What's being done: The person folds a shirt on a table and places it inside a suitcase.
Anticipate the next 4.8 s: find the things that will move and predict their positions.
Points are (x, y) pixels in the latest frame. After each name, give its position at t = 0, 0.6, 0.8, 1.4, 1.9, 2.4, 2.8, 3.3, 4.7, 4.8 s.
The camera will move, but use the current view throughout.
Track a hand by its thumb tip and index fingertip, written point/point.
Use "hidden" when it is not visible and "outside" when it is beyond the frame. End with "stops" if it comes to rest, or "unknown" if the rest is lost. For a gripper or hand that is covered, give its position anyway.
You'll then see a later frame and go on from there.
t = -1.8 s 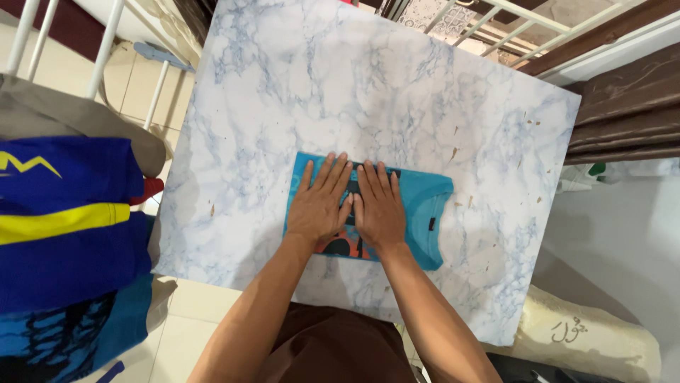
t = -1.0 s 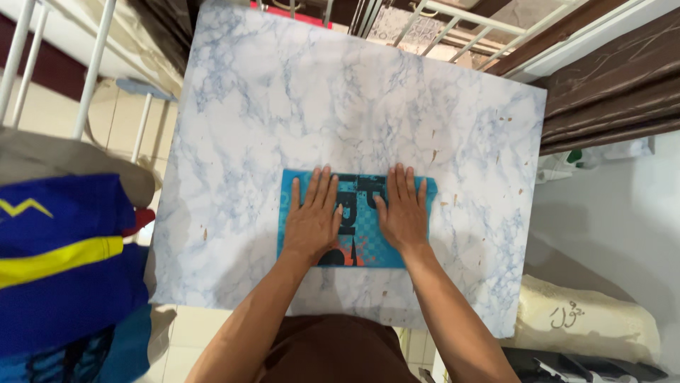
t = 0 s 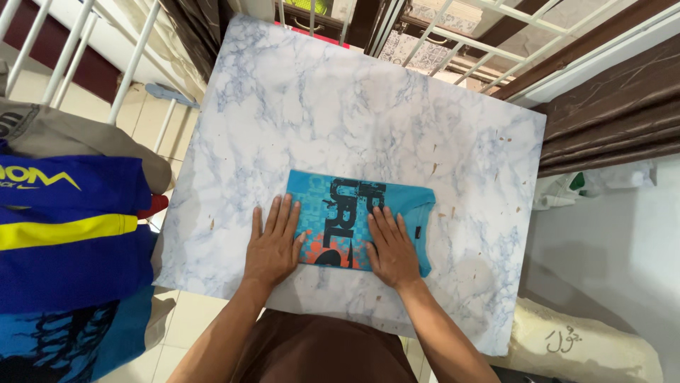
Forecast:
folded turquoise printed T-shirt: (357, 223) (357, 223) (357, 223) (357, 223) (357, 223) (357, 223) (363, 207) (377, 186) stops
left hand: (303, 233)/(296, 203) (367, 266)/(366, 233) (367, 265)/(362, 231) (377, 241)/(373, 209) (341, 231)/(329, 199) (334, 181)/(332, 164) (338, 155)/(336, 156) (392, 179)/(393, 148) (328, 187)/(310, 153) (331, 186)/(309, 151)
right hand: (370, 243)/(371, 216) (388, 264)/(396, 237) (387, 268)/(396, 236) (390, 238)/(397, 212) (394, 211)/(409, 184) (404, 189)/(407, 172) (415, 172)/(418, 176) (395, 175)/(397, 150) (396, 217)/(396, 190) (395, 220)/(397, 192)

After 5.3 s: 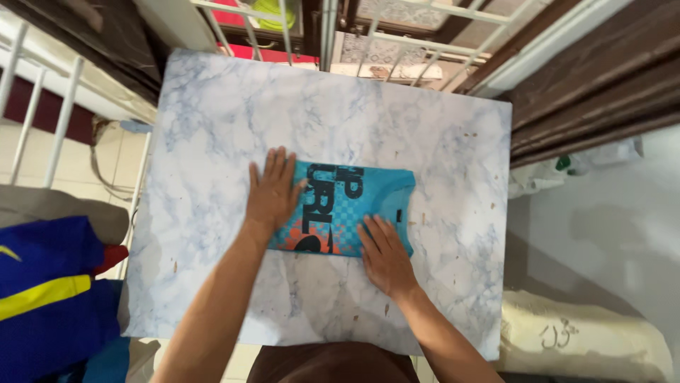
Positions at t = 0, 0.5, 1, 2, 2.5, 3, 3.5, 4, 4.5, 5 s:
folded turquoise printed T-shirt: (339, 210) (340, 219) (290, 259) (270, 275) (287, 283) outside outside outside outside outside
left hand: (303, 182)/(290, 155) (286, 182)/(274, 179) (234, 310)/(238, 308) (233, 210)/(223, 217) (255, 259)/(254, 253) (410, 338)/(403, 315) outside outside outside outside
right hand: (361, 250)/(360, 226) (323, 286)/(325, 273) (316, 318)/(335, 299) (314, 221)/(324, 224) (328, 276)/(333, 274) outside outside outside outside outside

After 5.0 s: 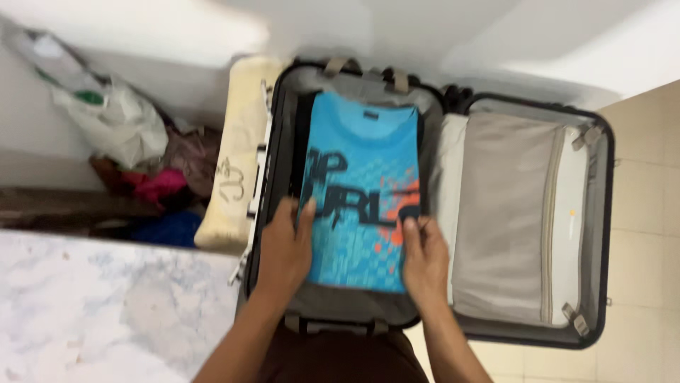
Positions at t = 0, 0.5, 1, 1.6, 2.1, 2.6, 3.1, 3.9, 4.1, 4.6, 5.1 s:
left hand: (309, 207)/(302, 217) (328, 168)/(316, 177) (326, 155)/(317, 167) (325, 210)/(315, 218) (324, 218)/(314, 227) (368, 196)/(363, 164) (364, 169)/(341, 134) (366, 247)/(359, 210) (353, 248)/(347, 212) (364, 247)/(354, 209) (369, 208)/(358, 171)
right hand: (410, 223)/(404, 229) (400, 179)/(396, 190) (404, 174)/(407, 179) (399, 221)/(403, 221) (397, 233)/(401, 238) (385, 201)/(397, 175) (390, 169)/(412, 144) (375, 250)/(386, 218) (381, 247)/(396, 214) (371, 243)/(390, 211) (361, 209)/(377, 180)

